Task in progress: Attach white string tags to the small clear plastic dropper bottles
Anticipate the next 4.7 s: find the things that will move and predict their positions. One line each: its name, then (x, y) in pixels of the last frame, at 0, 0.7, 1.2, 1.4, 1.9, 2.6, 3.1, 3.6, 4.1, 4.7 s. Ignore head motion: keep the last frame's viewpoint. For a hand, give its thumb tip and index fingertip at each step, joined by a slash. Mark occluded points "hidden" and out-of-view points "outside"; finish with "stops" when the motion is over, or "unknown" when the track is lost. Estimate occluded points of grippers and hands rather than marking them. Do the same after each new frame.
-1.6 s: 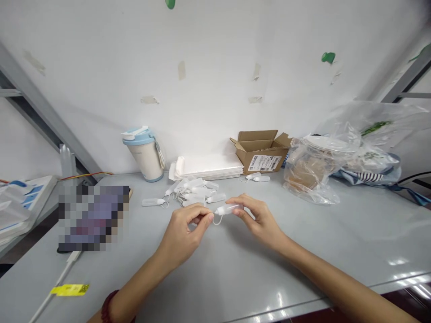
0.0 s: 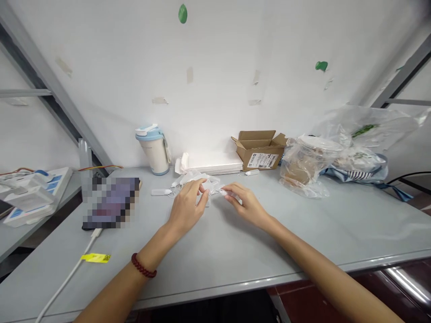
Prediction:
thin white string tag: (204, 187) (214, 193) stops
left hand: (206, 191)/(207, 181) (213, 191)/(214, 197) (214, 190)/(216, 196) (214, 191)/(216, 197) (213, 190)/(216, 197) (214, 191)/(216, 197) (214, 191)/(216, 198) (215, 193)/(218, 199) (213, 192)/(216, 199) (213, 192)/(214, 200)

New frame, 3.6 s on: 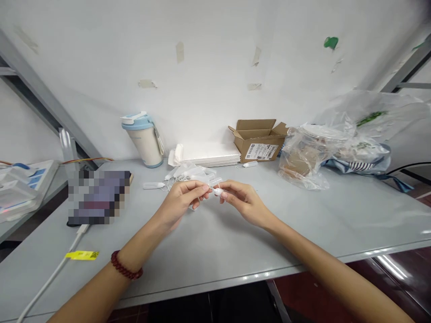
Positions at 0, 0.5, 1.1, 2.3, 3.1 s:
left hand: (209, 186)/(212, 193) (207, 185)/(210, 193) (207, 186)/(208, 194) (209, 189)/(207, 199) (211, 194)/(211, 203)

